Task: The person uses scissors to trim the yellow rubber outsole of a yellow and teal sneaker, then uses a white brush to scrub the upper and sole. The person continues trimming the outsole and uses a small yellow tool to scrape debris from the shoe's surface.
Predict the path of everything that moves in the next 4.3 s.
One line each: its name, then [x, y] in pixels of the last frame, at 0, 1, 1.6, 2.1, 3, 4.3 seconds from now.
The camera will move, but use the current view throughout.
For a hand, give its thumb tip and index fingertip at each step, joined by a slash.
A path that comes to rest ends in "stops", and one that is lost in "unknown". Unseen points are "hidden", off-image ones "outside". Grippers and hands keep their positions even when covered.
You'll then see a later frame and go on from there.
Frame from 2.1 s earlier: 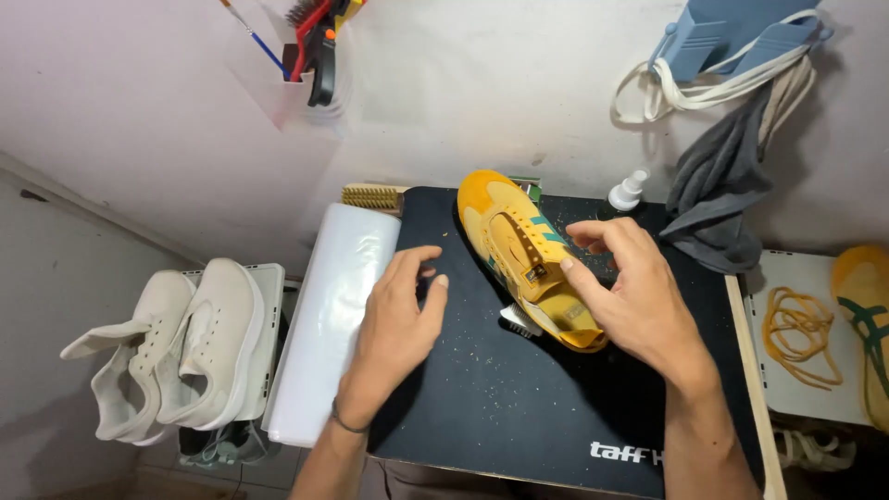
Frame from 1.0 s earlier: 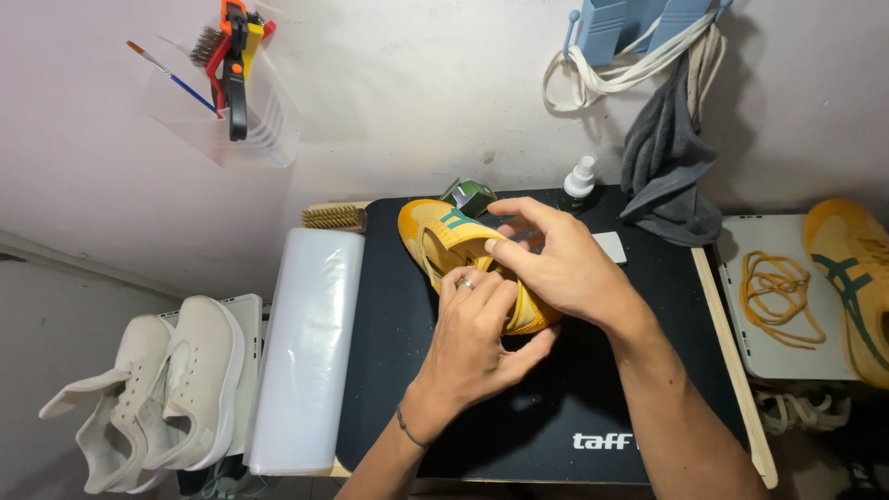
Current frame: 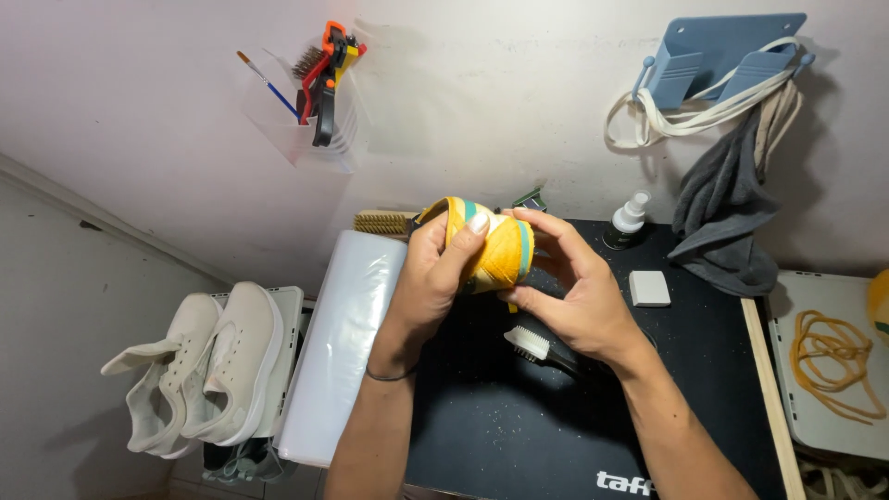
yellow and teal sneaker: [486, 250] [485, 242] [451, 222] [429, 209] [430, 204] [429, 195]
black-handled scissors: hidden [609, 330] [607, 315] [550, 217] [527, 204] [505, 197]
left hand: [486, 209]/[496, 238] [504, 181]/[465, 224] [469, 171]/[430, 205] [448, 157]/[428, 202] [460, 156]/[407, 185] [448, 148]/[411, 179]
right hand: [497, 295]/[516, 210] [607, 348]/[632, 337] [613, 340]/[635, 319] [572, 255]/[577, 217] [547, 228]/[551, 190] [518, 198]/[532, 180]

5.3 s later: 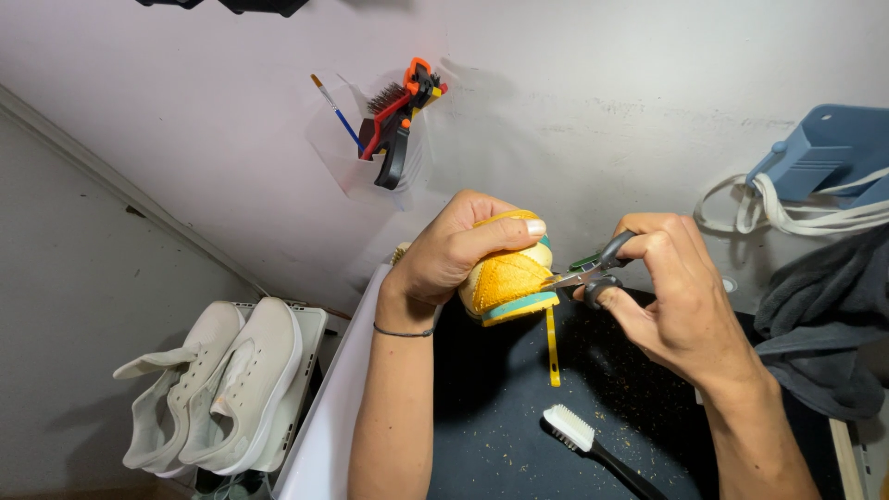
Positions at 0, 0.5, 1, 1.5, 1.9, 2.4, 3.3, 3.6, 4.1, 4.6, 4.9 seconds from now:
black-handled scissors: [586, 274] [584, 281] [592, 281] [597, 282] [597, 285] [596, 286] [602, 291] [603, 286] [612, 287] stops
left hand: [543, 227]/[488, 255] [545, 231]/[486, 254] [549, 234]/[490, 257] [552, 238]/[493, 260] [551, 238]/[491, 258] [554, 241]/[498, 264] stops
right hand: [601, 281]/[622, 263] [603, 287]/[623, 264] [611, 281]/[630, 263] [628, 278]/[638, 267] [618, 293]/[635, 264] [618, 285]/[633, 266] [630, 293]/[640, 267] [631, 284]/[643, 266] [651, 275]/[646, 263] [649, 288]/[654, 265] [643, 278]/[650, 264]

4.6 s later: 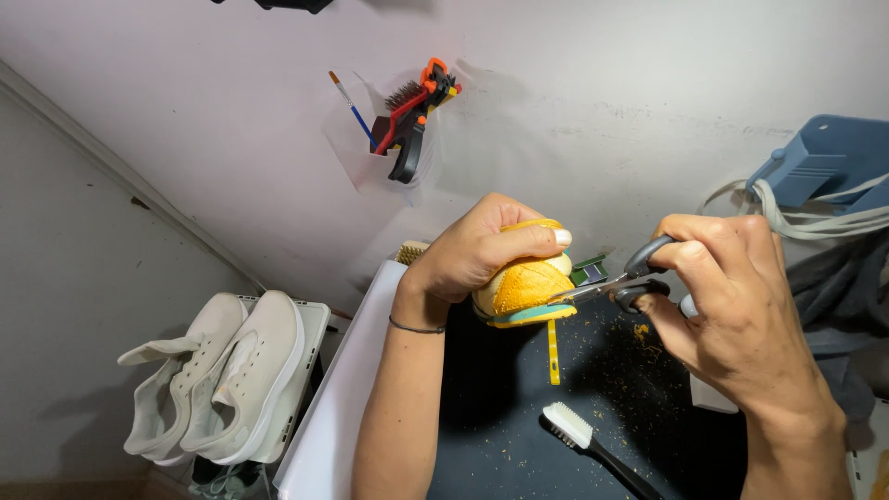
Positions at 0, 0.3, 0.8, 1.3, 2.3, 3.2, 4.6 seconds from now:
yellow and teal sneaker: [525, 281] [525, 281] [527, 283] [525, 282] [533, 285] [534, 287] [542, 299]
black-handled scissors: [618, 283] [615, 285] [620, 286] [617, 288] [627, 291] [630, 294] [647, 303]
left hand: [568, 240]/[510, 260] [570, 241]/[515, 261] [572, 241]/[513, 262] [570, 240]/[512, 257] [581, 245]/[522, 263] [585, 247]/[555, 287] [596, 258]/[551, 289]
right hand: [652, 287]/[659, 264] [647, 278]/[655, 264] [668, 271]/[664, 268] [653, 284]/[659, 265] [667, 279]/[673, 277] [664, 293]/[671, 276] [676, 296]/[691, 290]

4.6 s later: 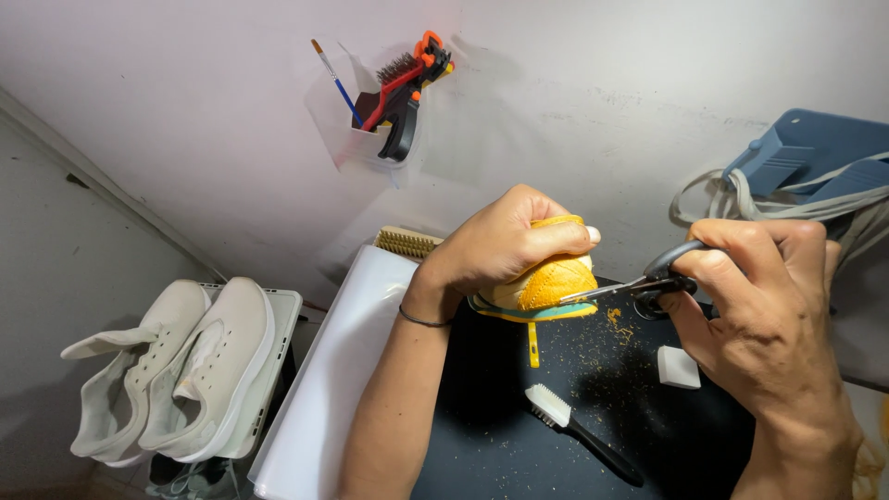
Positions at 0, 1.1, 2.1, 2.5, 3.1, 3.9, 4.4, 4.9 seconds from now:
left hand: [598, 238]/[554, 269] [600, 241]/[534, 254] stops
right hand: [665, 278]/[681, 271] [681, 273]/[692, 272] [680, 274]/[696, 272] [700, 265]/[700, 279] [688, 270]/[700, 274] [691, 276]/[699, 271] [701, 253]/[710, 287] [688, 264]/[700, 282]

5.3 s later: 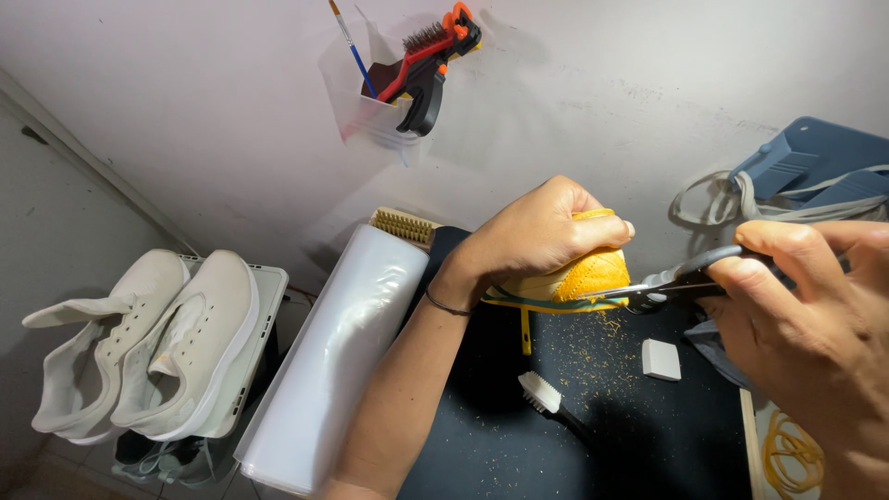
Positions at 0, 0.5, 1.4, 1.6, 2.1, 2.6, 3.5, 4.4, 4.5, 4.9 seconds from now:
yellow and teal sneaker: [574, 274] [574, 274] [573, 273] [572, 272] [568, 267] [567, 276] [570, 285] [559, 278] stops
black-handled scissors: [663, 287] [660, 287] [660, 286] [659, 286] [693, 296] [650, 342] [613, 400] [618, 405] stops
white brush with black handle: [564, 411] [564, 411] [564, 411] [564, 411] [564, 411] [564, 411] [564, 411] [675, 328] [656, 320] [722, 297]
left hand: [629, 234]/[566, 235] [628, 235]/[567, 235] [626, 231]/[564, 231] [625, 232]/[563, 232] [624, 222]/[557, 226] [624, 235]/[558, 245] [626, 250]/[559, 254] [618, 243]/[579, 274] [617, 241]/[553, 256] [614, 236]/[560, 251]
right hand: [707, 256]/[720, 277] [713, 248]/[725, 283] [721, 257]/[718, 282] [724, 259]/[717, 284] [729, 274]/[749, 283] [648, 361]/[670, 353] [623, 417]/[635, 403] [670, 340]/[677, 311] [660, 325]/[662, 302] [714, 289]/[731, 286]

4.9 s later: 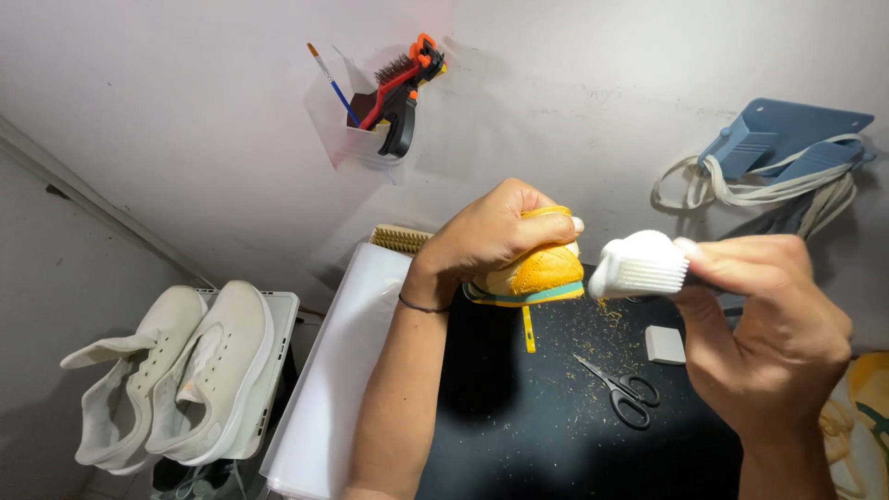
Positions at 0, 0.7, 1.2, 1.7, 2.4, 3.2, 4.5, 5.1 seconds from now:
yellow and teal sneaker: [532, 269] [538, 258] [548, 257] [551, 254] [499, 330] [506, 355] [517, 351] [522, 356]
white brush with black handle: [681, 274] [581, 291] [585, 292] [685, 302] [601, 391] [613, 431] [611, 445] [647, 409]
left hand: [580, 228]/[530, 246] [585, 225]/[535, 250] [590, 227]/[548, 255] [575, 198]/[531, 226] [483, 345]/[507, 344] [491, 377]/[512, 352] [523, 386]/[549, 368] [509, 383]/[529, 361]
right hand: [673, 267]/[687, 263] [607, 283]/[587, 278] [620, 284]/[592, 280] [676, 325]/[683, 292] [598, 409]/[607, 376] [601, 445]/[618, 428] [606, 452]/[618, 437] [641, 422]/[657, 407]

